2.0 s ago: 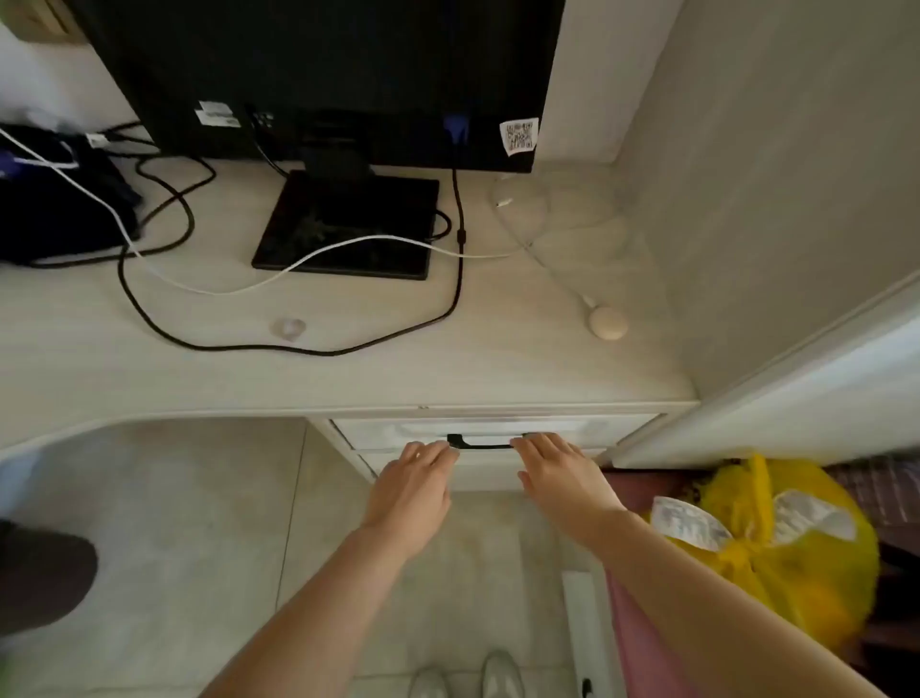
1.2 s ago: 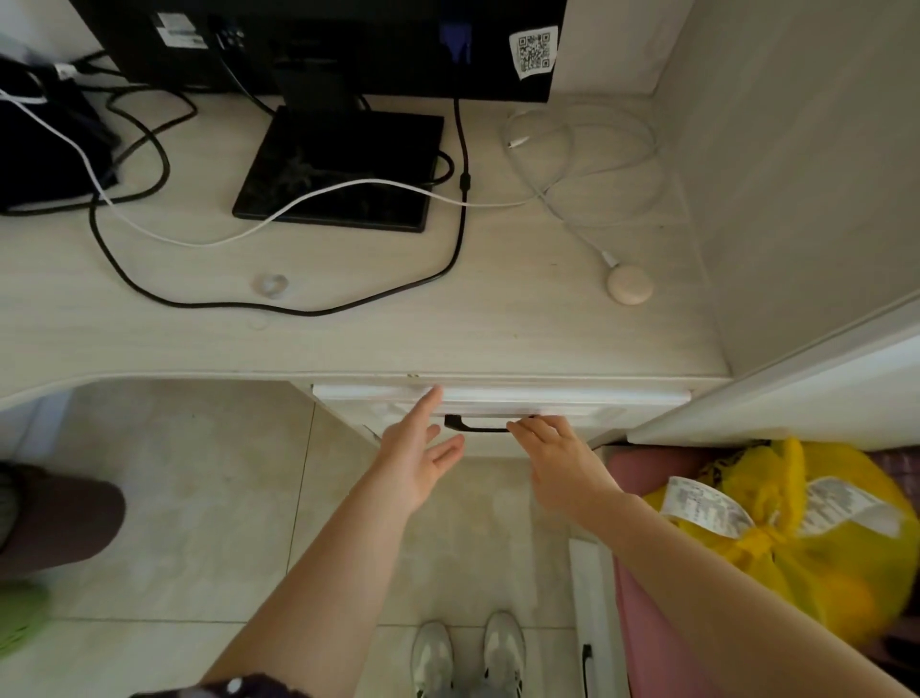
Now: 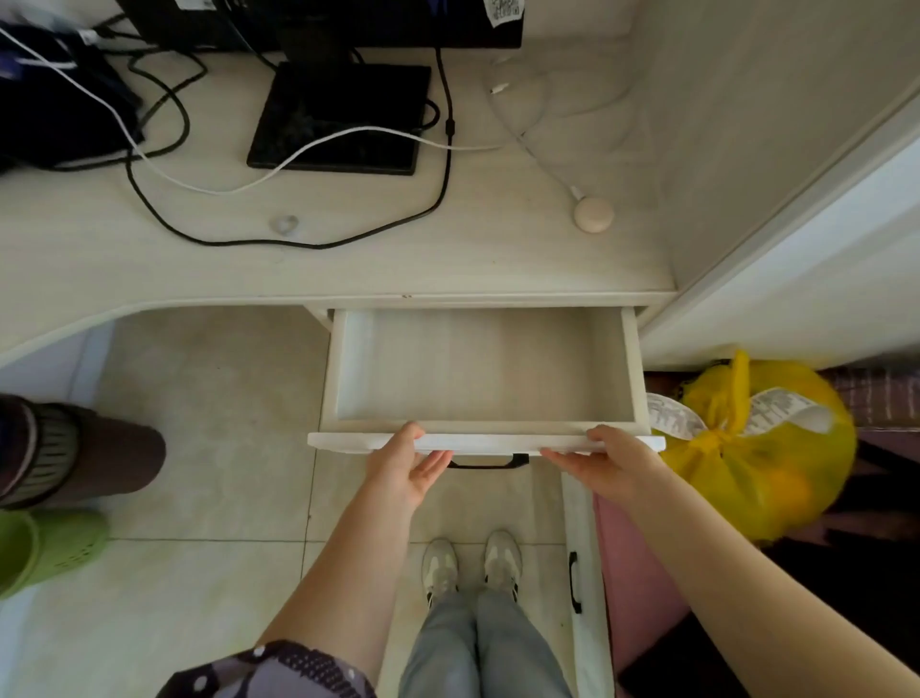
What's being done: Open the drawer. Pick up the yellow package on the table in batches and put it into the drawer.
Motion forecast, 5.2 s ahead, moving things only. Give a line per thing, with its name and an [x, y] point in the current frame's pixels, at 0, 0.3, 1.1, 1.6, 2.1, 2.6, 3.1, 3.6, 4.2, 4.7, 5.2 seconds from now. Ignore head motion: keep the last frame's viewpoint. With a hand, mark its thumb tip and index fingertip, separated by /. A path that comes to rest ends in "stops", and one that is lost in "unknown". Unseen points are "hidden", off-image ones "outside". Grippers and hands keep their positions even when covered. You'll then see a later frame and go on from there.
white drawer with black handle: [486, 381] [484, 400] [484, 388] [484, 388] [484, 388] [484, 388] hidden hidden hidden hidden hidden
left hand: [430, 434]/[422, 433] [428, 487]/[420, 485] [377, 529]/[374, 522] [226, 594]/[230, 579] outside outside outside outside outside outside outside
right hand: [578, 435]/[580, 435] [581, 485]/[582, 482] [532, 504]/[532, 518] [328, 477]/[345, 447] [62, 527]/[88, 486] outside outside outside outside outside outside

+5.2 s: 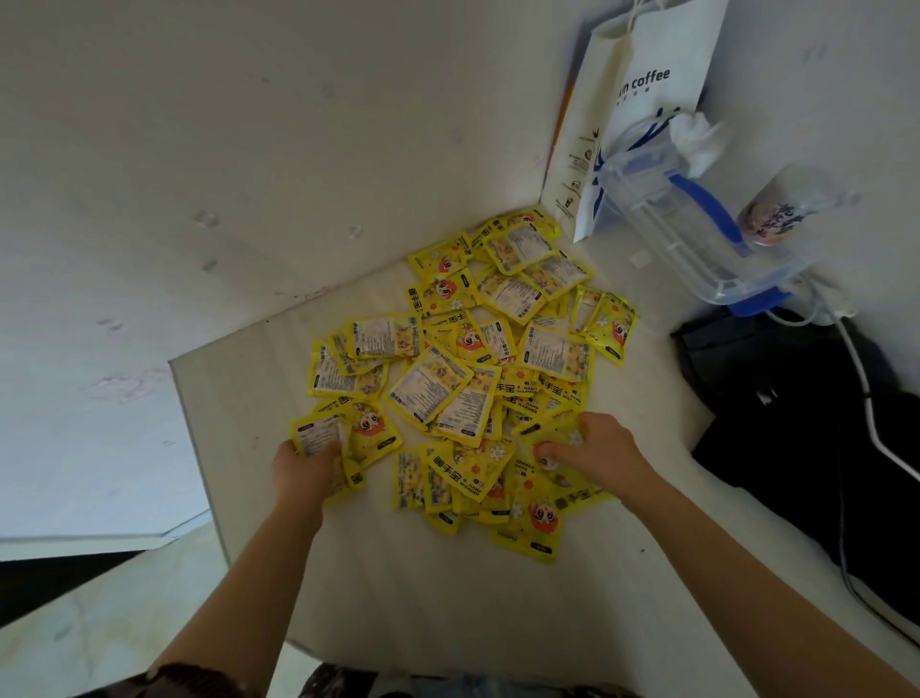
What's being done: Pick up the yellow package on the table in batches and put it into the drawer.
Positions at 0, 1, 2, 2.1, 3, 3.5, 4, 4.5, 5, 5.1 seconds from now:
bunch of yellow packets: [345, 439] [370, 419] [364, 443] [368, 428] [412, 385] [389, 414] [397, 527] [397, 666] outside outside
bunch of yellow packets: [561, 458] [499, 466] [512, 483] [509, 468] [478, 415] [512, 429] [539, 515] [554, 689] outside outside
left hand: [336, 443]/[322, 446] [361, 412]/[353, 417] [359, 430]/[331, 432] [370, 416]/[334, 415] [422, 373]/[412, 376] [394, 407]/[386, 401] [394, 528]/[392, 512] [392, 682]/[392, 655] outside outside
right hand: [538, 449]/[561, 446] [485, 457]/[500, 455] [518, 468]/[517, 470] [512, 455]/[511, 451] [471, 403]/[476, 396] [503, 411]/[523, 395] [545, 513]/[542, 486] outside/[561, 666] outside outside

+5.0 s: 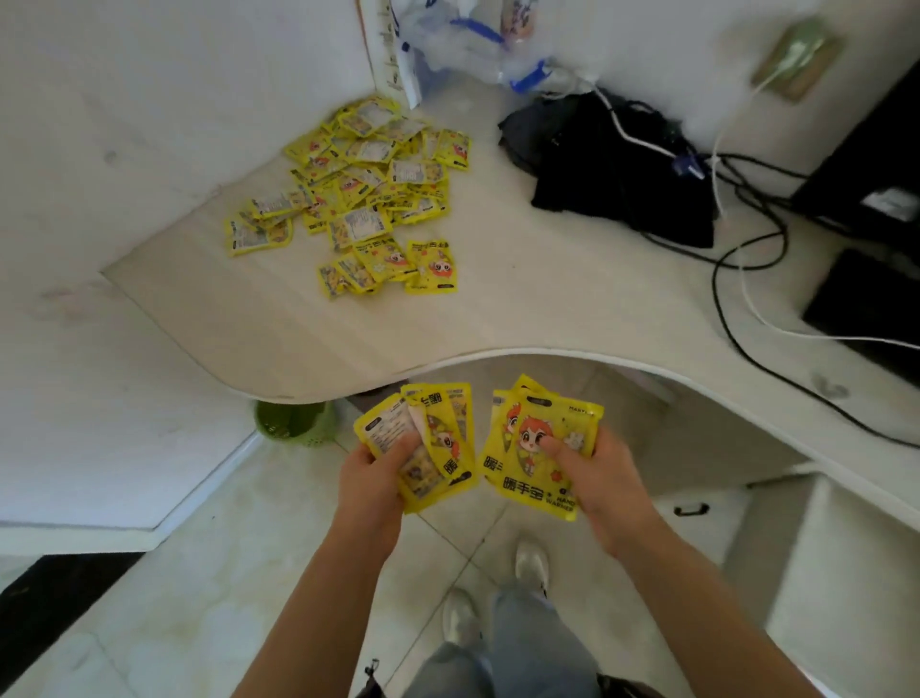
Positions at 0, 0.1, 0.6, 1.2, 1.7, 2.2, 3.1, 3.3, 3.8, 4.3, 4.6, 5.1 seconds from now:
bunch of yellow packets: [418, 443] [446, 456] [653, 549] [872, 651] [841, 626] [799, 620] [835, 632] [835, 632] hidden hidden hidden hidden
bunch of yellow packets: [542, 448] [574, 469] [796, 604] outside [898, 674] [854, 662] [899, 685] [899, 685] hidden hidden hidden hidden
left hand: [415, 440]/[416, 423] [446, 453]/[447, 435] [664, 548]/[652, 526] [888, 652]/[875, 627] [862, 626]/[843, 598] [814, 615]/[804, 595] [889, 666]/[878, 646] [835, 650]/[828, 630] [603, 601]/[587, 575] [407, 476]/[402, 460] [376, 400]/[376, 390] [368, 285]/[364, 286]
right hand: [538, 438]/[541, 427] [573, 461]/[577, 453] [812, 607]/[807, 582] outside outside [881, 662]/[890, 653] outside outside/[892, 612] [709, 555]/[687, 516] [526, 428]/[519, 402] [479, 347]/[474, 329] [425, 252]/[428, 252]

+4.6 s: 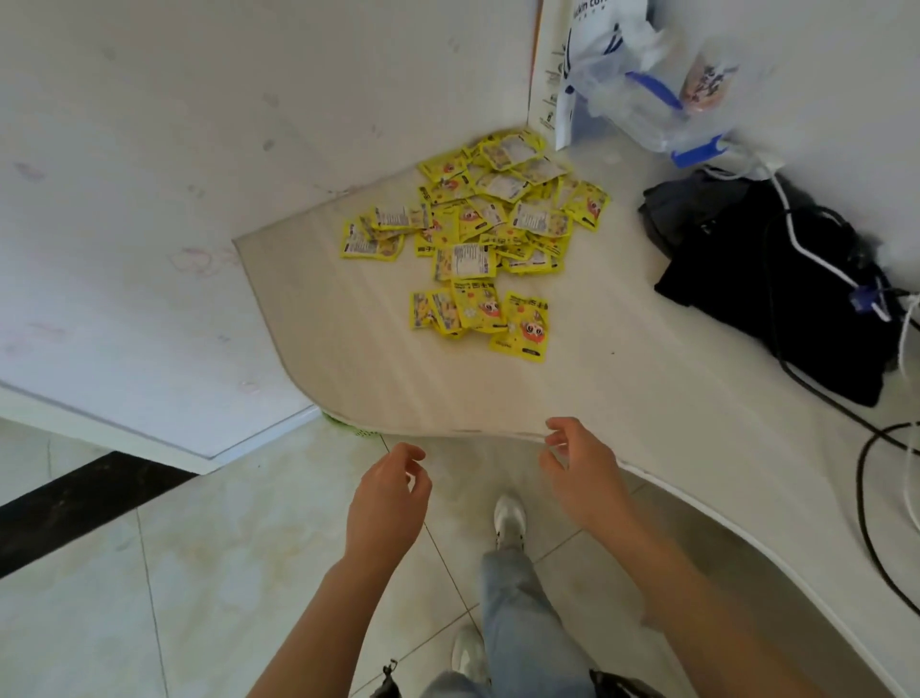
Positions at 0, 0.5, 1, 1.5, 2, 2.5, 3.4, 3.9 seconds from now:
bunch of yellow packets: [436, 311] [436, 311] [436, 314] [459, 310] [458, 306] [458, 308] [443, 313] [446, 306]
bunch of yellow packets: [522, 327] [522, 327] [504, 320] [514, 322] [531, 337] [519, 333] [511, 331] [518, 317]
left hand: [419, 465]/[423, 451] [453, 333]/[448, 330] [451, 300]/[441, 280] [453, 300]/[456, 276] [467, 311]/[459, 294] [454, 305]/[440, 293] [436, 312]/[421, 294] [434, 307]/[431, 292]
right hand: [544, 447]/[545, 422] [521, 315]/[524, 313] [473, 302]/[499, 291] [507, 306]/[516, 304] [530, 323]/[549, 324] [526, 320]/[537, 304] [518, 315]/[528, 299] [514, 308]/[518, 302]

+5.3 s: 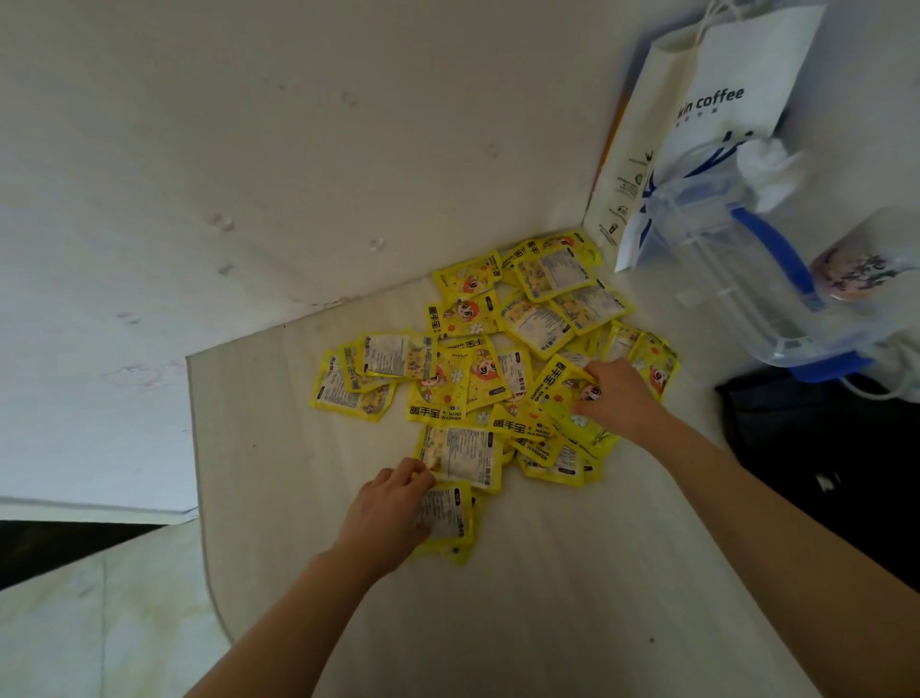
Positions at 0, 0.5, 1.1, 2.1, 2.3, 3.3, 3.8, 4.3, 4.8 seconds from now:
bunch of yellow packets: [443, 515] [445, 532] [425, 551] outside outside outside outside outside outside
bunch of yellow packets: [574, 403] [587, 435] [591, 555] outside outside hidden outside outside outside
left hand: [435, 520]/[438, 473] [442, 556]/[441, 497] [428, 569]/[411, 547] outside outside outside outside outside outside
right hand: [564, 414]/[580, 395] [577, 436]/[591, 424] [584, 538]/[586, 519] outside outside unknown

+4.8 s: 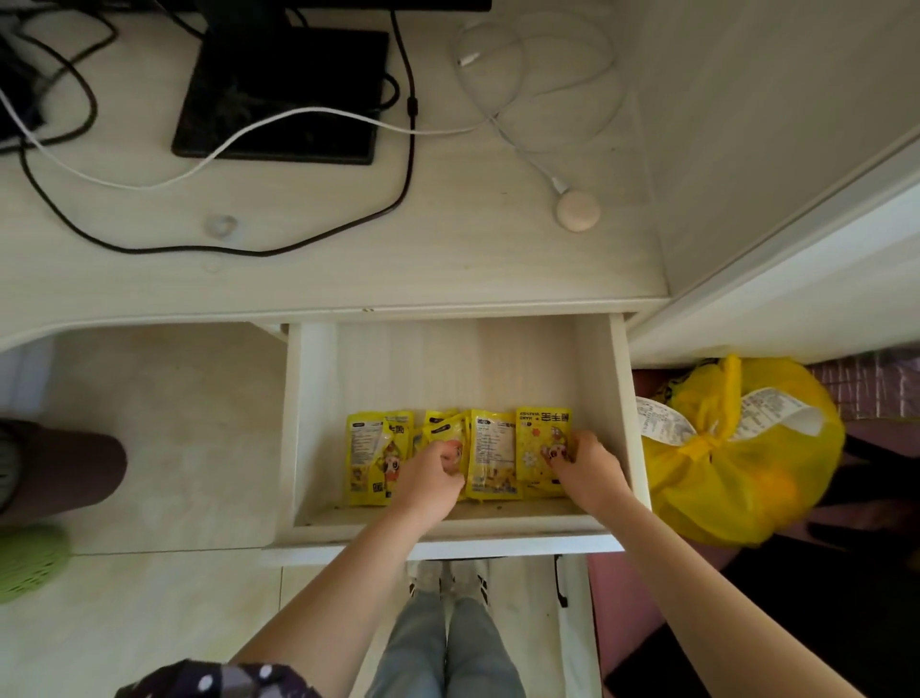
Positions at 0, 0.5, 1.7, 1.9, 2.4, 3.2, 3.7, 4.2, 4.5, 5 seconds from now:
left hand: [459, 472]/[455, 447] [384, 525]/[389, 498] outside outside outside outside outside outside outside outside
right hand: [553, 451]/[565, 446] [474, 483]/[473, 449] outside outside outside outside outside outside outside outside

